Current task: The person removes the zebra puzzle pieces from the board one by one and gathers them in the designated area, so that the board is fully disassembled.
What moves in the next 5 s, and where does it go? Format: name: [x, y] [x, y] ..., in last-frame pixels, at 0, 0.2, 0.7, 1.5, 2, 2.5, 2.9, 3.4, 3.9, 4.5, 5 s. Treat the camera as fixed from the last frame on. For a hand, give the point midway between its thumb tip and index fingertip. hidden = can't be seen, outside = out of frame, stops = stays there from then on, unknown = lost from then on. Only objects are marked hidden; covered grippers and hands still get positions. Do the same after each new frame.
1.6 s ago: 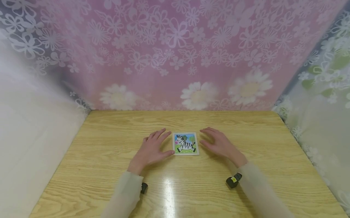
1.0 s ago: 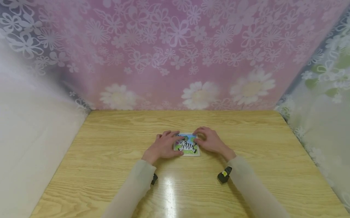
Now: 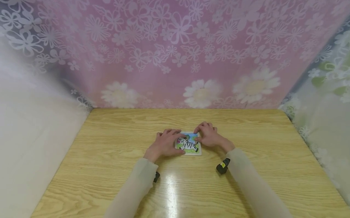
puzzle piece with blue sky and light green tree: [194, 137] [194, 137] [194, 137] [194, 137] [194, 136] [196, 133] [208, 131] [216, 129] stops
right hand: [198, 137] [198, 137] [198, 136] [198, 137] [199, 136] [201, 133] [213, 130] [221, 128] [221, 128] [207, 140] [201, 143]

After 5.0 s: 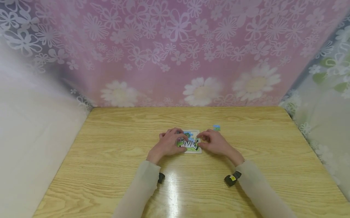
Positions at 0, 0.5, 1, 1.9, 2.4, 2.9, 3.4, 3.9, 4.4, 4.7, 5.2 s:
puzzle piece with zebra rump and tail: [195, 141] [195, 141] [195, 141] [194, 139] [200, 139] [211, 136] [224, 129] [228, 128] stops
right hand: [201, 141] [200, 141] [200, 141] [200, 137] [206, 136] [217, 133] [230, 127] [233, 125] [232, 126] [225, 131] [212, 140]

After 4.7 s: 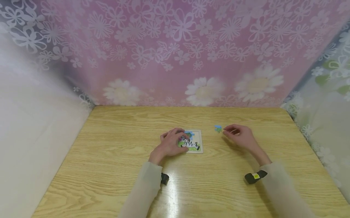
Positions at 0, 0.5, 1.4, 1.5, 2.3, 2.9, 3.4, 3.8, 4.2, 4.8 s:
puzzle piece with zebra hind leg and grass: [197, 148] [197, 148] [198, 146] [199, 146] [198, 145] [198, 145] [199, 144] [203, 143] [209, 141] [226, 132]
right hand: [227, 131] [214, 140] [201, 146] [201, 146] [201, 146] [201, 145] [203, 143] [208, 140] [213, 137] [231, 130]

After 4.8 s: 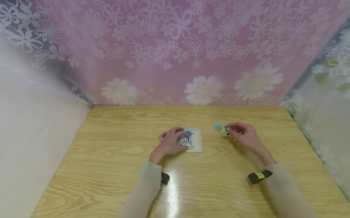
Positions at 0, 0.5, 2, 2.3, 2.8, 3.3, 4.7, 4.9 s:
puzzle piece with zebra hind leg and grass: [226, 131] [239, 127] hidden hidden [240, 125] stops
left hand: [192, 142] [192, 142] [188, 133] stops
right hand: [230, 129] [245, 124] [231, 125] [220, 127] [205, 130] [198, 133] stops

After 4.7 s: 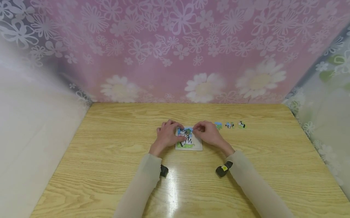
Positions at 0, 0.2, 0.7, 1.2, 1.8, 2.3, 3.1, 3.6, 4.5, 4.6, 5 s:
puzzle piece with sky, dark tree and zebra ear: [188, 131] [188, 131] [188, 131] [188, 131] [191, 127] [211, 132] [219, 135] stops
right hand: [197, 130] [196, 131] [196, 130] [196, 130] [200, 127] [218, 132] [228, 134] [211, 134] [193, 137] stops

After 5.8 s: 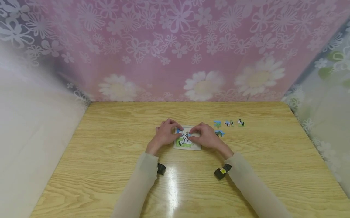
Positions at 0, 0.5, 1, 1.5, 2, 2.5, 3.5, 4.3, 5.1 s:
puzzle piece with striped zebra torso: [186, 137] [186, 137] [187, 137] [187, 137] [187, 138] [187, 137] [187, 137] [187, 137] [194, 132]
left hand: [186, 132] [187, 135] [188, 138] [187, 139] [188, 139] [188, 139] [188, 139] stops
right hand: [193, 136] [193, 137] [192, 137] [192, 137] [192, 137] [193, 137] [192, 138] [192, 137] [201, 132]

